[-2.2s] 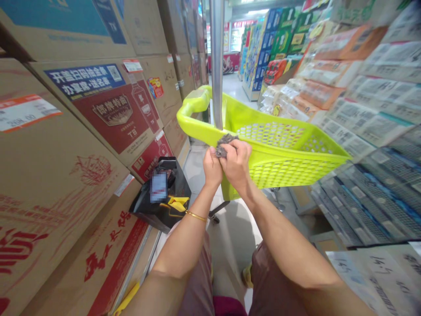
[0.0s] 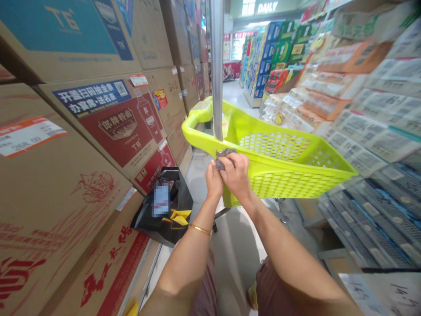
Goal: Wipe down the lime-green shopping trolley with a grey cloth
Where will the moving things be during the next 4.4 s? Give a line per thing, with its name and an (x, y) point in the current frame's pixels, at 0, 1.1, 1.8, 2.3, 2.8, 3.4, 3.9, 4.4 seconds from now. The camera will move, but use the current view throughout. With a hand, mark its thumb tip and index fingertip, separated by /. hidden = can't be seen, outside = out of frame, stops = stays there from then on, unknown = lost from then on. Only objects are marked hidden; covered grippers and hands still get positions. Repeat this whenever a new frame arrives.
lime-green shopping trolley: (268, 161) (269, 155) (264, 153) (261, 151) (263, 151) (264, 149) (265, 148) (270, 148)
left hand: (213, 161)/(221, 166) (216, 159)/(222, 168) (215, 156)/(223, 162) (215, 154)/(223, 161) (216, 155)/(224, 161) (217, 154)/(224, 160) (217, 152)/(224, 156) (219, 151)/(224, 154)

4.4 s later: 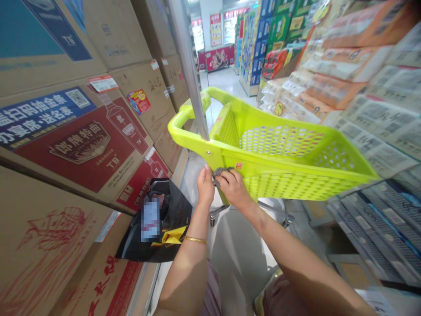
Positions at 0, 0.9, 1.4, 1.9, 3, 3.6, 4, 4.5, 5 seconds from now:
grey cloth: (221, 175) (223, 162) (225, 158) (228, 167) (229, 172) (228, 171) (229, 156) (228, 179) (229, 178)
left hand: (207, 165)/(215, 166) (217, 161)/(220, 164) (218, 163)/(220, 162) (217, 162)/(221, 161) (220, 164)/(224, 163) (219, 165)/(223, 163) (219, 166)/(223, 164) (218, 169)/(223, 170) (223, 177)/(227, 179)
right hand: (219, 182)/(214, 178) (220, 169)/(218, 166) (221, 167)/(218, 162) (223, 175)/(221, 172) (226, 179)/(224, 176) (224, 179)/(222, 177) (222, 168)/(220, 163) (225, 187)/(223, 185) (227, 184)/(224, 180)

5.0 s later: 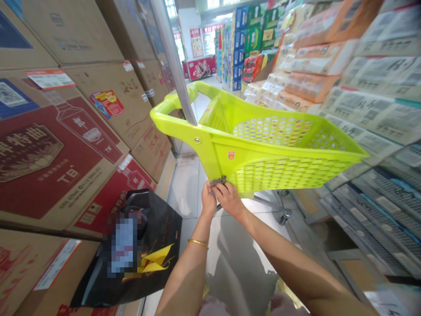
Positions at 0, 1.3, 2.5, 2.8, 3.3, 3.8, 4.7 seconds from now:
grey cloth: (218, 183) (222, 195) (217, 155) (218, 163) (216, 146) (220, 141) (218, 162)
lime-green shopping trolley: (261, 150) (259, 150) (261, 150) (262, 149) (263, 151) (264, 157) (269, 177)
left hand: (211, 182)/(216, 184) (210, 181)/(216, 181) (201, 164)/(205, 160) (198, 148)/(201, 150) (195, 160)/(193, 156) (215, 136)/(218, 125) (214, 162)/(213, 162)
right hand: (215, 189)/(212, 186) (220, 202)/(218, 201) (216, 165)/(211, 159) (215, 172)/(211, 169) (216, 162)/(207, 152) (222, 147)/(216, 143) (222, 173)/(214, 155)

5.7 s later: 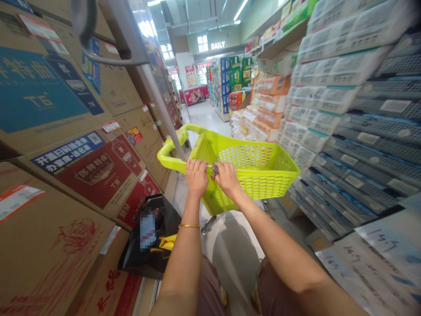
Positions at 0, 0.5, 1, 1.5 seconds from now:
grey cloth: (215, 170) (208, 168) (225, 170) (221, 168)
left hand: (205, 167)/(208, 165) (206, 167)/(208, 165) (205, 166)/(207, 165) (218, 169)/(219, 168)
right hand: (219, 174)/(215, 165) (212, 172)/(207, 162) (228, 174)/(224, 166) (224, 173)/(219, 164)

